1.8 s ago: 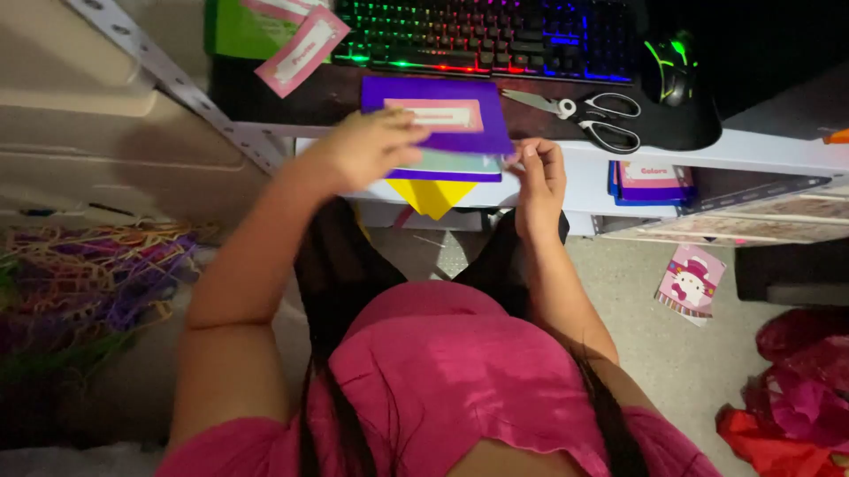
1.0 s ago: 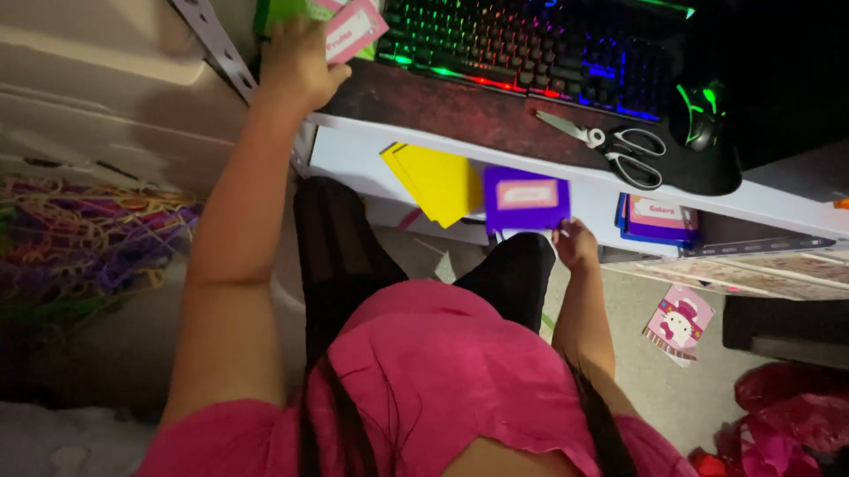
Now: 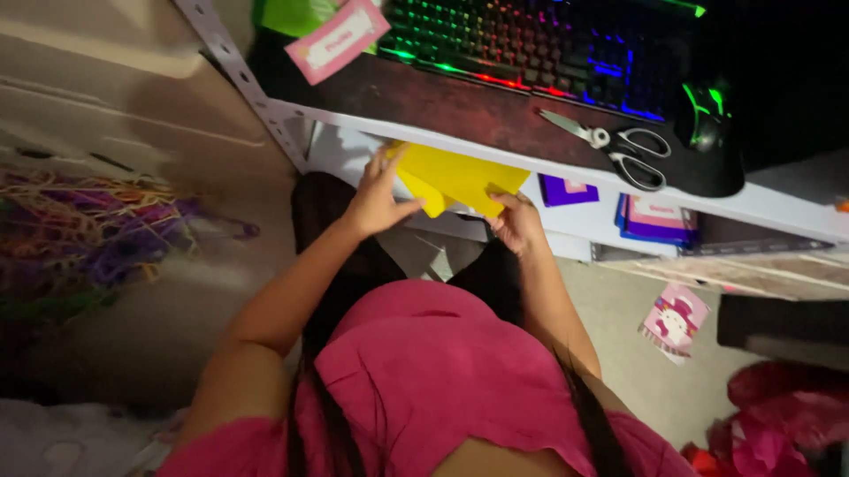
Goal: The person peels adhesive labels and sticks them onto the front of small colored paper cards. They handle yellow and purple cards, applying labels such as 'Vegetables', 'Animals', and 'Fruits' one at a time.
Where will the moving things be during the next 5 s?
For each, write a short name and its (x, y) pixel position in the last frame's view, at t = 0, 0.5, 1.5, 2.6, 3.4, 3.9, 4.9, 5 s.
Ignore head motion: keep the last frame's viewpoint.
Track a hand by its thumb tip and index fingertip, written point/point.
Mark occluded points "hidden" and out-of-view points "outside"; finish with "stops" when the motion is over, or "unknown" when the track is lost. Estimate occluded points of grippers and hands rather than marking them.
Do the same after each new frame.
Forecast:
yellow card booklet: (460, 178) (499, 271) (561, 237) (518, 187) (574, 171) (599, 165) (581, 156) (573, 164)
black backlit keyboard: (525, 53) (525, 53) (525, 53) (525, 53) (525, 53) (549, 35) (573, 53) (582, 80)
left hand: (424, 203)/(407, 142) (396, 289)/(408, 197) (397, 115)/(415, 125) (446, 116)/(437, 81) outside outside (371, 18)/outside (451, 46)/(419, 15)
right hand: (492, 191)/(492, 181) (512, 246)/(499, 220) (524, 223)/(534, 184) (540, 224)/(539, 187) (553, 227)/(557, 194) (588, 209)/(586, 181) (594, 185)/(597, 149) (579, 185)/(584, 149)

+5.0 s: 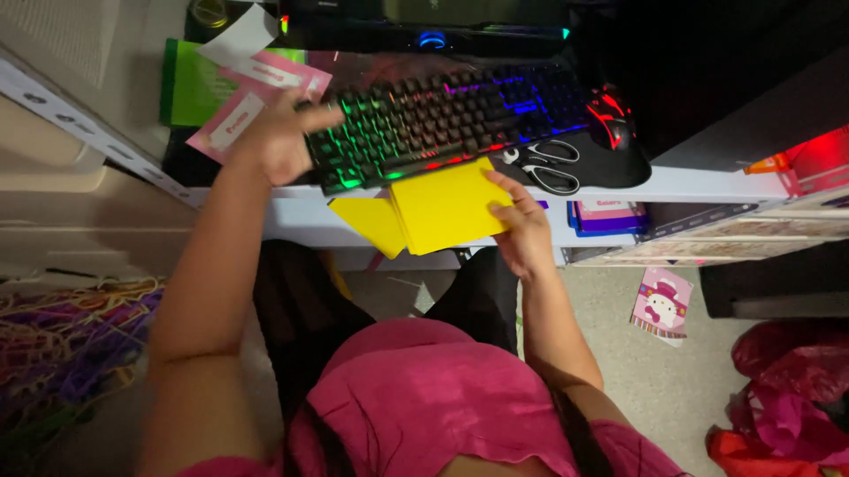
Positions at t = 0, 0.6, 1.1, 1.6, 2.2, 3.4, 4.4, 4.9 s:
yellow card booklet: (451, 201) (425, 183) (425, 183) (425, 183) (398, 135) (387, 159) stops
black backlit keyboard: (448, 125) (435, 124) (426, 71) (431, 34) (434, 43) (432, 49) stops
pink Fruits label: (233, 125) (233, 125) (233, 125) (233, 125) (233, 125) (241, 119) (227, 144) (215, 123)
pink Shapes label: (276, 73) (276, 73) (276, 73) (276, 73) (276, 73) (276, 73) (246, 95) (245, 96)
left hand: (337, 114)/(309, 92) (346, 175)/(289, 84) (326, 130)/(261, 35) (316, 63)/outside (339, 68)/(273, 3) (267, 136)/(226, 99) (230, 92)/(220, 51) (296, 129)/(275, 90)
right hand: (491, 210)/(489, 176) (553, 111)/(558, 105) (582, 27)/(590, 22) outside (431, 187)/(409, 171) (439, 242)/(438, 206) (452, 220)/(452, 199) (435, 211)/(435, 191)

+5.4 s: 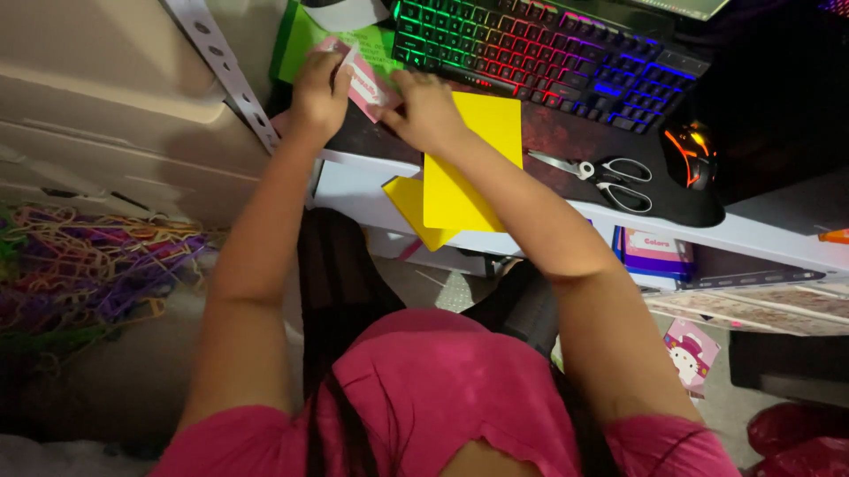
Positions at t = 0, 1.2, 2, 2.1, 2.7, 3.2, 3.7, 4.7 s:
pink Shapes label: (356, 80) (345, 43) (355, 47) stops
pink Vegetables label: (373, 93) (430, 110) (468, 145) (474, 158) (479, 168) (521, 109) (475, 134) (456, 140)
left hand: (346, 65)/(344, 67) (373, 59)/(353, 38) (452, 169)/(453, 136) (454, 183)/(455, 147) (477, 211)/(475, 188) (488, 124)/(493, 125) (421, 119)/(450, 122) (431, 161)/(424, 124)
right hand: (371, 110)/(387, 77) (423, 156)/(441, 134) (492, 206)/(503, 188) (487, 212)/(500, 184) (494, 218)/(505, 182) (521, 193)/(527, 168) (524, 189)/(525, 172) (510, 190)/(513, 178)

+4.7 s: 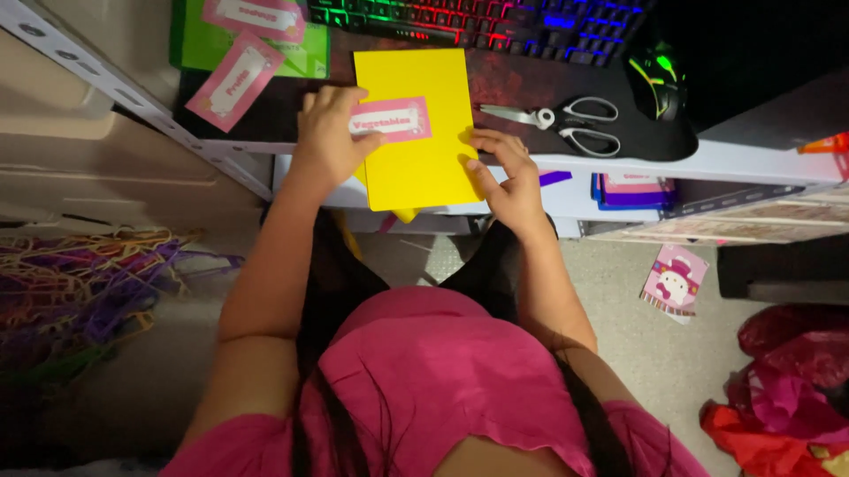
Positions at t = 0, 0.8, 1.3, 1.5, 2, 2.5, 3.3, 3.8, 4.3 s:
pink Vegetables label: (387, 122) (399, 175) (419, 197) (420, 201) (423, 198) stops
left hand: (381, 138)/(365, 96) (383, 167)/(391, 136) (444, 193)/(440, 151) (454, 203)/(454, 157) (462, 205)/(457, 150) (465, 206)/(459, 149) (464, 202)/(464, 154) stops
right hand: (469, 161)/(469, 146) (462, 200)/(479, 168) (473, 203)/(459, 205) (472, 218)/(462, 214) (468, 221)/(459, 214) (471, 217)/(459, 212) stops

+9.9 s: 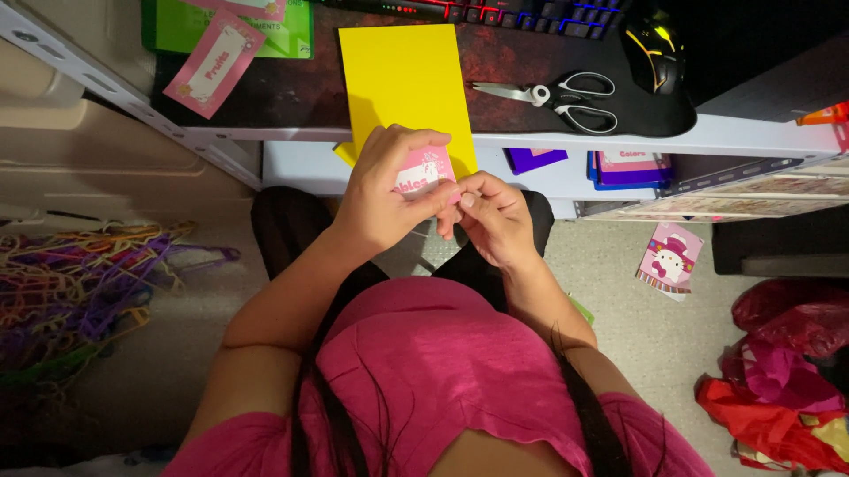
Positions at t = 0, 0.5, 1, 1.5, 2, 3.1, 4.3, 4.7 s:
pink Vegetables label: (413, 179) (415, 176) (420, 156) (194, 123) (105, 157) (415, 83) (404, 78) (405, 81)
white label backing paper: hidden hidden hidden (326, 103) (257, 27) (264, 38) stops
left hand: (452, 183)/(443, 137) (456, 183)/(447, 137) (452, 188)/(446, 174) (110, 159)/(122, 165) (86, 212)/(91, 213) (378, 90)/(364, 63) (363, 70)/(332, 29) (364, 74)/(331, 34)
right hand: (461, 198)/(450, 197) (459, 195)/(449, 194) (454, 180)/(447, 184) (376, 111)/(369, 117) (321, 18)/outside (462, 81)/(462, 100) (436, 63)/(454, 81) (437, 67)/(451, 81)

